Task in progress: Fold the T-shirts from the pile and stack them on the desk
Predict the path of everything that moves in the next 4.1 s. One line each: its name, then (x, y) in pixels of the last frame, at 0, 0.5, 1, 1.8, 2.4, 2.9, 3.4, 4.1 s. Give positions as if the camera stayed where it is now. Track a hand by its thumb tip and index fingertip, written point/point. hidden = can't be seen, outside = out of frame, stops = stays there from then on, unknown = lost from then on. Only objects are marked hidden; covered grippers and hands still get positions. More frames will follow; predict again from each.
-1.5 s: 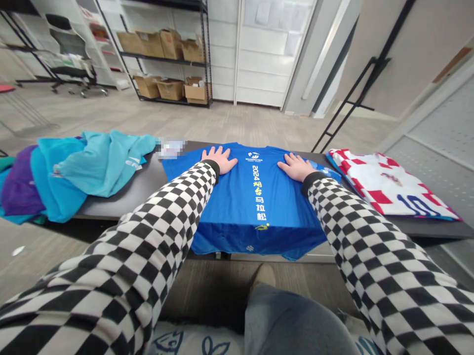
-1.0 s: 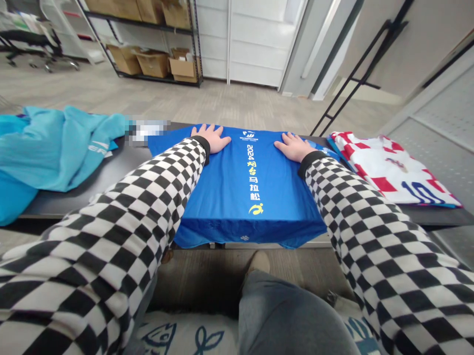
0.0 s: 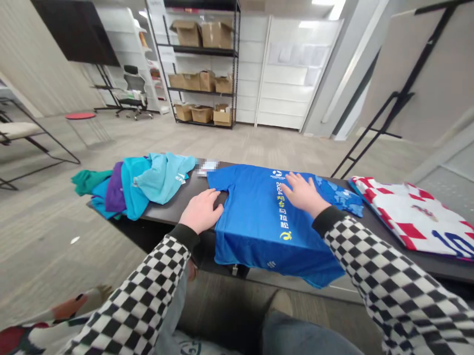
left hand: (220, 205)/(221, 195) (206, 188)/(201, 177) (211, 174)/(200, 168) (201, 169)/(192, 166) (232, 185)/(230, 179) (216, 184)/(217, 177) (212, 187)/(215, 179) (220, 204)/(220, 208)
right hand: (281, 187)/(283, 177) (273, 201)/(274, 192) stops

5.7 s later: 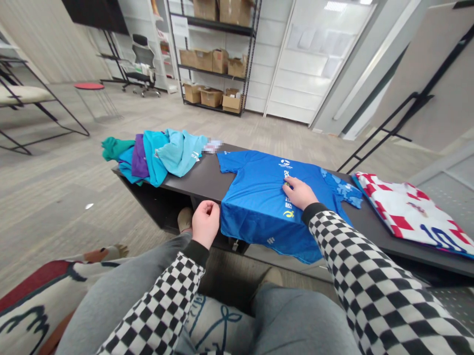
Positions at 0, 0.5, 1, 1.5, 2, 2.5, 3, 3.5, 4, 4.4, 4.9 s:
left hand: (217, 204)/(218, 208) (236, 202)/(242, 197) (242, 177)/(243, 172) stops
right hand: (284, 185)/(283, 179) (284, 185)/(282, 179) (292, 181)/(287, 177) (314, 193)/(319, 188) (334, 195)/(334, 192) (353, 201)/(348, 198) (355, 213)/(353, 220) (356, 232)/(353, 237) (361, 236)/(357, 240) (361, 238)/(356, 242) (361, 240)/(360, 240)

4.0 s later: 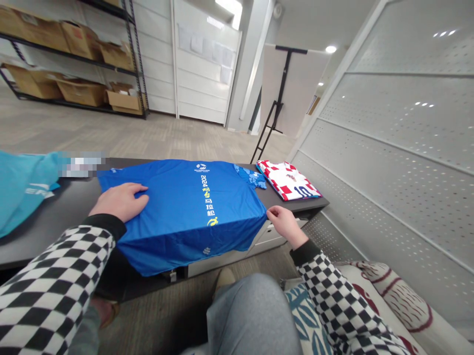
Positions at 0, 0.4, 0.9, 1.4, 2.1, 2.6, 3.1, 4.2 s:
right hand: (268, 212)/(267, 216) (269, 213)/(267, 218) (270, 214)/(269, 215) (272, 211)/(272, 213) (272, 218)/(272, 221) (272, 217)/(273, 222) (274, 217)/(274, 222) (252, 194)/(251, 188)

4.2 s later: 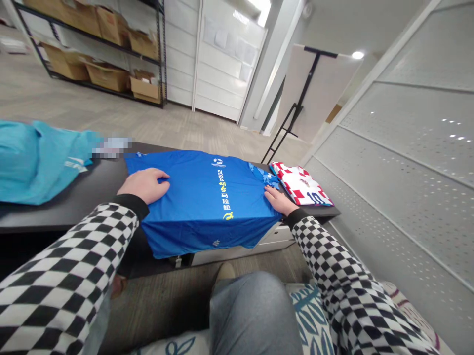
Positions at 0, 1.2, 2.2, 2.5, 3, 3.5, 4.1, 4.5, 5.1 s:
left hand: (165, 182)/(167, 177) (183, 173)/(176, 174) (249, 195)/(241, 181) (259, 197)/(252, 182) (265, 197)/(263, 185) (266, 202)/(262, 189) (275, 208)/(270, 192) (279, 258)/(274, 254) (258, 229)/(267, 211)

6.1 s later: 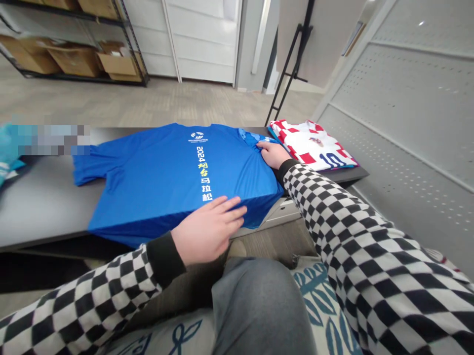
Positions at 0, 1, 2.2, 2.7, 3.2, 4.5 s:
royal blue printed T-shirt: (196, 178) (196, 179) (210, 183) (194, 183) (194, 183) (187, 182)
left hand: (228, 237)/(248, 223) (160, 166)/(149, 156) (230, 154)/(223, 145) (149, 161)/(144, 150) (150, 160)/(146, 149) (153, 160)/(147, 148)
right hand: (262, 151)/(254, 146) (262, 152)/(255, 147) (261, 151)/(254, 146) (262, 152)/(255, 147) (179, 112)/(178, 106) (251, 138)/(248, 130)

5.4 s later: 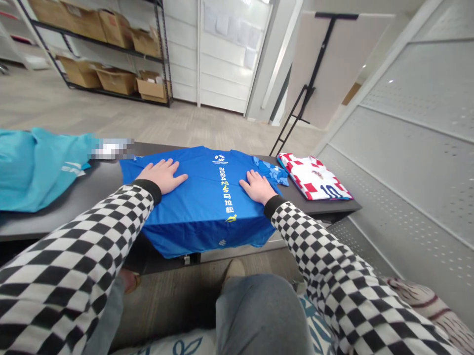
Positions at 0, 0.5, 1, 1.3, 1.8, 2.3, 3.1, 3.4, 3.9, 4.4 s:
left hand: (186, 176)/(177, 163) (225, 181)/(222, 167) (242, 197)/(240, 180) (244, 219)/(245, 198) (210, 215)/(218, 195) (198, 296)/(222, 271) (178, 188)/(174, 182) (220, 206)/(217, 188) stops
right hand: (239, 181)/(245, 173) (239, 181)/(246, 172) (241, 181)/(247, 173) (241, 181)/(246, 172) (240, 181)/(246, 173) (240, 182)/(246, 173) (239, 183)/(246, 175) (229, 164)/(235, 155) (225, 162)/(234, 155) (237, 166)/(245, 160)

